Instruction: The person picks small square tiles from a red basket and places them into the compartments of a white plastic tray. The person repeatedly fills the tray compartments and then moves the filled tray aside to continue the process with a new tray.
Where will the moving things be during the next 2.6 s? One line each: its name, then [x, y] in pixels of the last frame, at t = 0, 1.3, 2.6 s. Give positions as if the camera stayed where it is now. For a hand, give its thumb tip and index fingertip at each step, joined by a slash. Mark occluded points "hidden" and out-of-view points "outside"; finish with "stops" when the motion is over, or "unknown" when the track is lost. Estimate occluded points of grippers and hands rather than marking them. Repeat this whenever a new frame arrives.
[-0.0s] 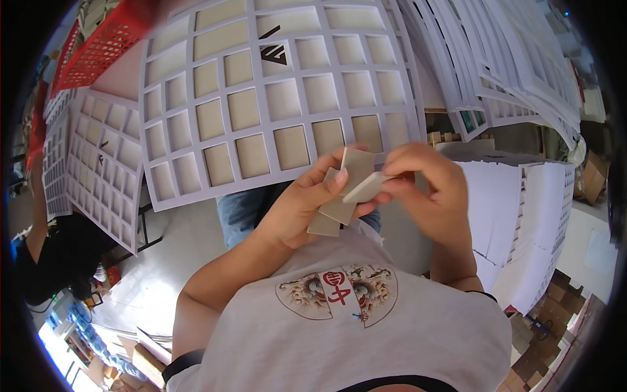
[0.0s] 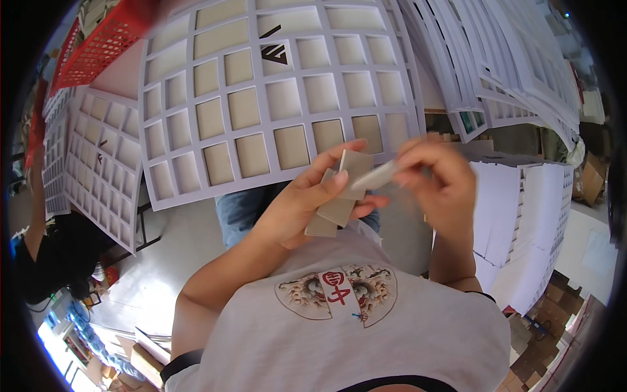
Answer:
white compartment tray with logo: [102, 163] [99, 160] [283, 81]
bunch of grey square tiles: [336, 196] hidden [240, 231]
left hand: [346, 175]/[362, 155] [144, 253]/[143, 228] [239, 204]/[270, 191]
right hand: [404, 165]/[409, 150] [165, 183]/[179, 116] [282, 149]/[274, 138]

